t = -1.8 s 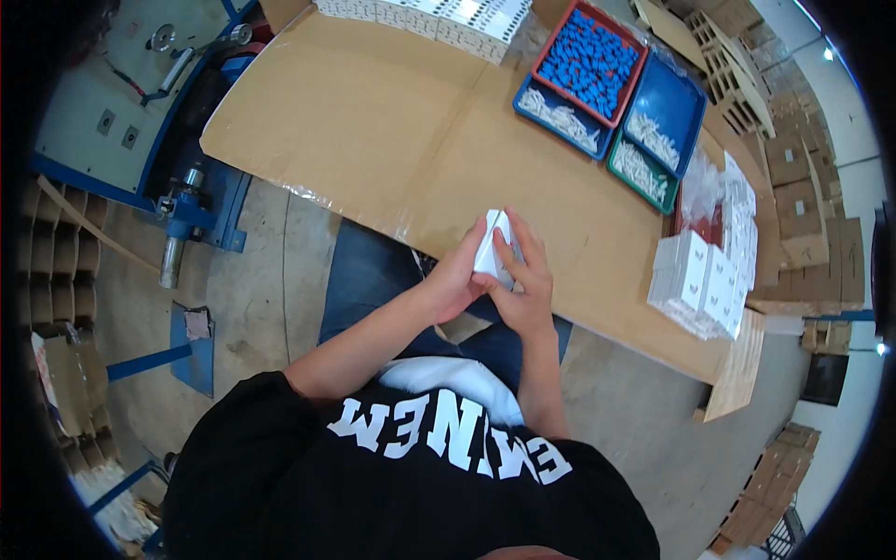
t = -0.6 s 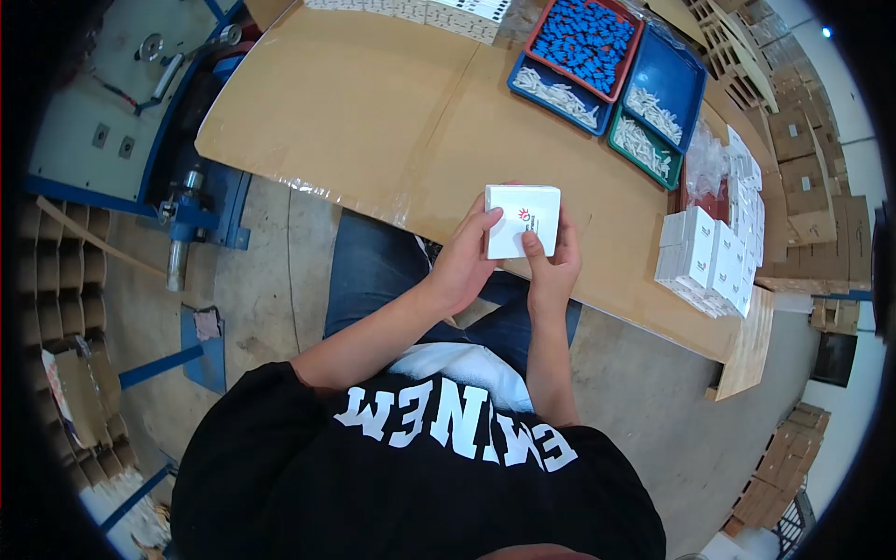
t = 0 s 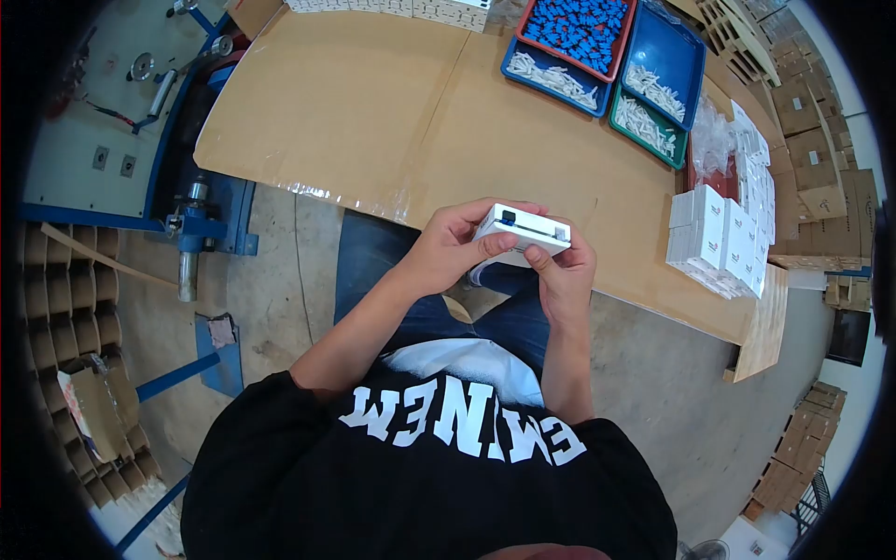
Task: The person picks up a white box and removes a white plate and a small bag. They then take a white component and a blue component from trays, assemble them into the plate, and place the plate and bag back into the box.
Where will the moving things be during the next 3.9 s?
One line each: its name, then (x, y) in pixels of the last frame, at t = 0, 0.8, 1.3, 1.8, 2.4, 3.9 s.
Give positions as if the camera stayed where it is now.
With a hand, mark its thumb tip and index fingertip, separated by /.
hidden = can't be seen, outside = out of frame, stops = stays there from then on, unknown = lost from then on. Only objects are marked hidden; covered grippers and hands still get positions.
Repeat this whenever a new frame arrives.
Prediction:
white square plastic box with blue insert: (524, 232) (524, 235) (541, 226) (524, 232) (501, 225) (509, 225)
left hand: (515, 239)/(531, 212) (515, 231)/(531, 207) (515, 239)/(526, 202) (514, 249)/(526, 218) (507, 233)/(507, 205) (518, 241)/(522, 191)
right hand: (525, 249)/(534, 222) (532, 246)/(536, 219) (575, 241)/(568, 210) (524, 248)/(545, 214) (519, 250)/(527, 231) (531, 245)/(539, 230)

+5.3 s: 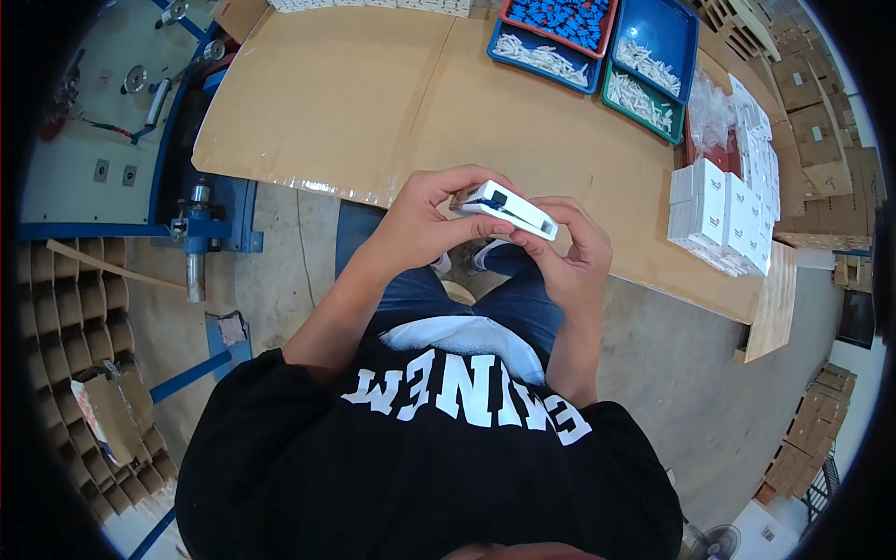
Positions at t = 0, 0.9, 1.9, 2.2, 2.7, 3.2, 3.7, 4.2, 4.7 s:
white square plastic box with blue insert: (504, 210) (492, 209) (522, 178) (503, 87) outside outside outside stops
left hand: (503, 229)/(510, 196) (490, 227)/(500, 193) (393, 147)/(395, 157) (316, 94)/(304, 84) (315, 93)/(301, 82) (312, 95)/(298, 84) (317, 90)/(304, 81) stops
right hand: (513, 237)/(529, 212) (505, 232)/(519, 210) (533, 183)/(542, 165) (507, 94)/(517, 81) outside outside outside stops

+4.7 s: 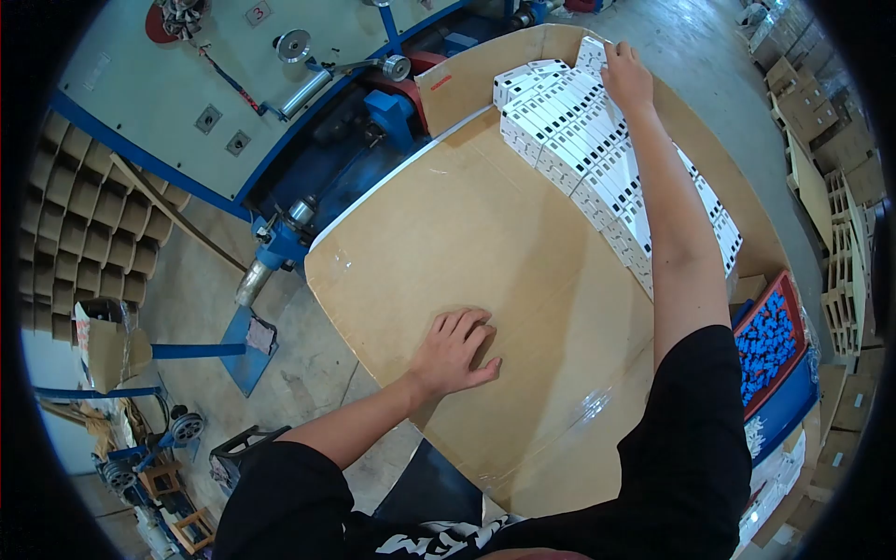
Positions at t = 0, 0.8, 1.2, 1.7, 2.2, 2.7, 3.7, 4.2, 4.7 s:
left hand: (497, 359)/(489, 330) (493, 375)/(487, 344) (497, 384)/(497, 365) (505, 485)/(505, 469) (506, 482)/(508, 468) (503, 480)/(508, 465) (505, 484)/(506, 469) outside/(641, 558) outside
right hand: (606, 66)/(607, 50) (592, 525)/(596, 520) outside outside outside outside outside outside outside

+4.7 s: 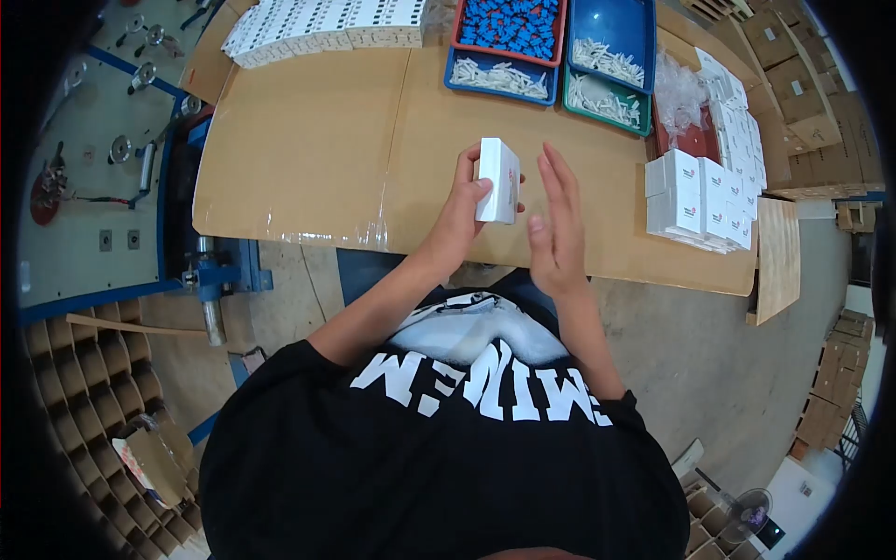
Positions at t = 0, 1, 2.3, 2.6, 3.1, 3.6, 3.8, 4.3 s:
white square box lid with red logo: (508, 182) (483, 198) (458, 189) (456, 189) (465, 187) (477, 185) (466, 194) (461, 197)
white square molded box base: (493, 181) (490, 196) (466, 184) (468, 187) (469, 190) (476, 189) (469, 199) (460, 204)
left hand: (484, 182)/(495, 145) (492, 195)/(497, 170) (478, 193)/(459, 140) (477, 198)/(462, 144) (479, 208)/(465, 155) (488, 224)/(457, 140) (493, 230)/(456, 142) (475, 234)/(458, 161)
right hand: (530, 202)/(540, 154) (500, 233)/(503, 168) (477, 220)/(483, 181) (474, 220)/(481, 177) (488, 218)/(482, 186) (506, 175)/(477, 162) (484, 195)/(468, 174) (472, 197)/(463, 182)

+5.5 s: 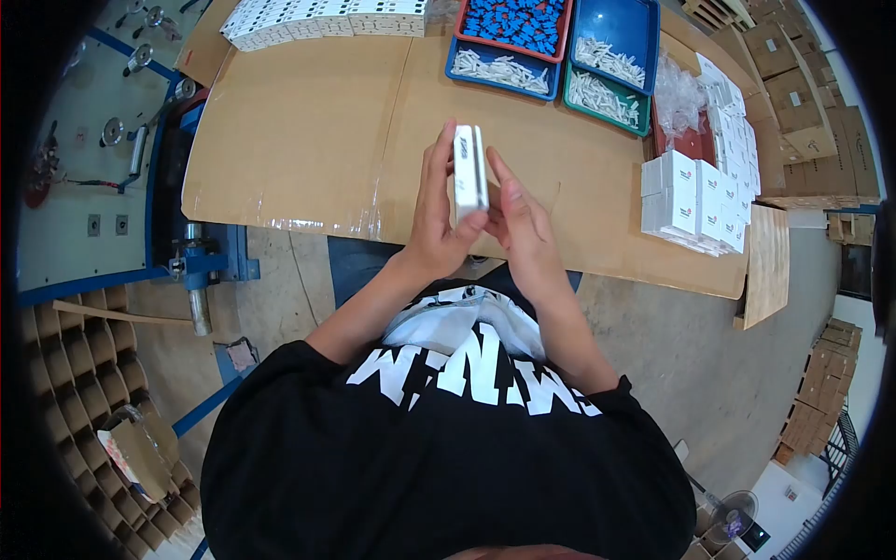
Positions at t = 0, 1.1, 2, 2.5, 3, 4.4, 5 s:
white square box lid with red logo: (482, 171) (502, 218) (476, 196) (478, 202) (473, 217) (466, 190) (473, 190)
white square molded box base: (466, 174) (482, 217) (460, 201) (463, 206) (463, 222) (453, 193) (456, 184)
left hand: (479, 211)/(444, 124) (467, 186)/(513, 207) (441, 171)/(476, 173) (429, 183)/(476, 186) (465, 204)/(474, 194) (453, 189)/(453, 155) (442, 178)/(478, 172)
right hand: (511, 180)/(484, 159) (500, 264)/(497, 181) (536, 213)/(509, 172) (480, 245)/(488, 201) (470, 264)/(482, 210) (463, 223)/(471, 179) (455, 231)/(467, 169)

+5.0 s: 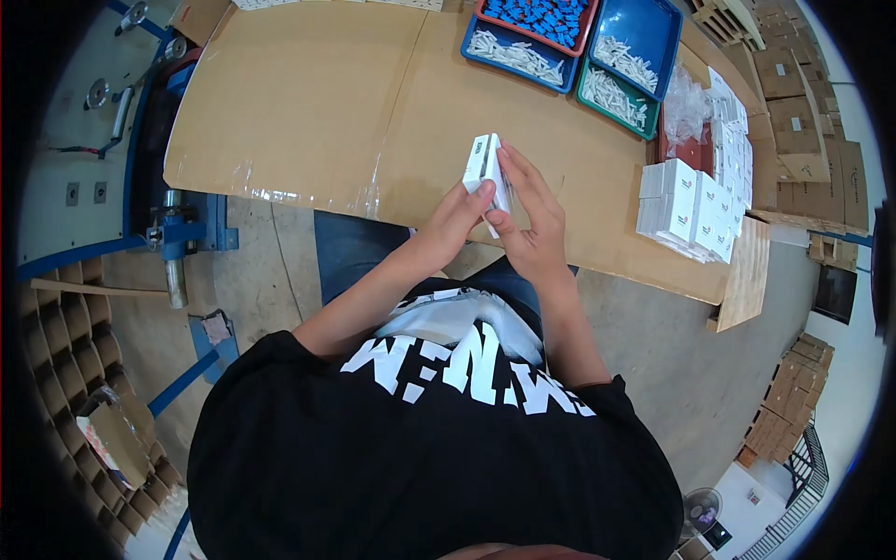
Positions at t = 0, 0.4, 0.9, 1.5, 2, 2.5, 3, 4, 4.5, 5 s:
white square box lid with red logo: (497, 182) (488, 204) (485, 210) (468, 191) (457, 197) (465, 201) (468, 210) (516, 201) (519, 191) (527, 187)
white square molded box base: (480, 174) (470, 204) (465, 213) (444, 187) (440, 194) (450, 198) (454, 209) (426, 179) (442, 176) (453, 170)
left hand: (469, 166)/(499, 162) (451, 166)/(505, 171) (447, 175)/(494, 180) (435, 160)/(478, 167) (439, 168)/(472, 186) (451, 181)/(475, 191) (452, 194)/(474, 209) (439, 200)/(400, 152) (453, 206)/(418, 153) (466, 199)/(429, 150)
right hand: (476, 223)/(494, 159) (464, 257)/(484, 168) (472, 262)/(484, 174) (488, 229)/(484, 175) (462, 231)/(464, 191) (473, 228)/(472, 194) (478, 238)/(478, 203) (522, 197)/(535, 178) (515, 205)/(536, 181) (531, 198)/(550, 180)

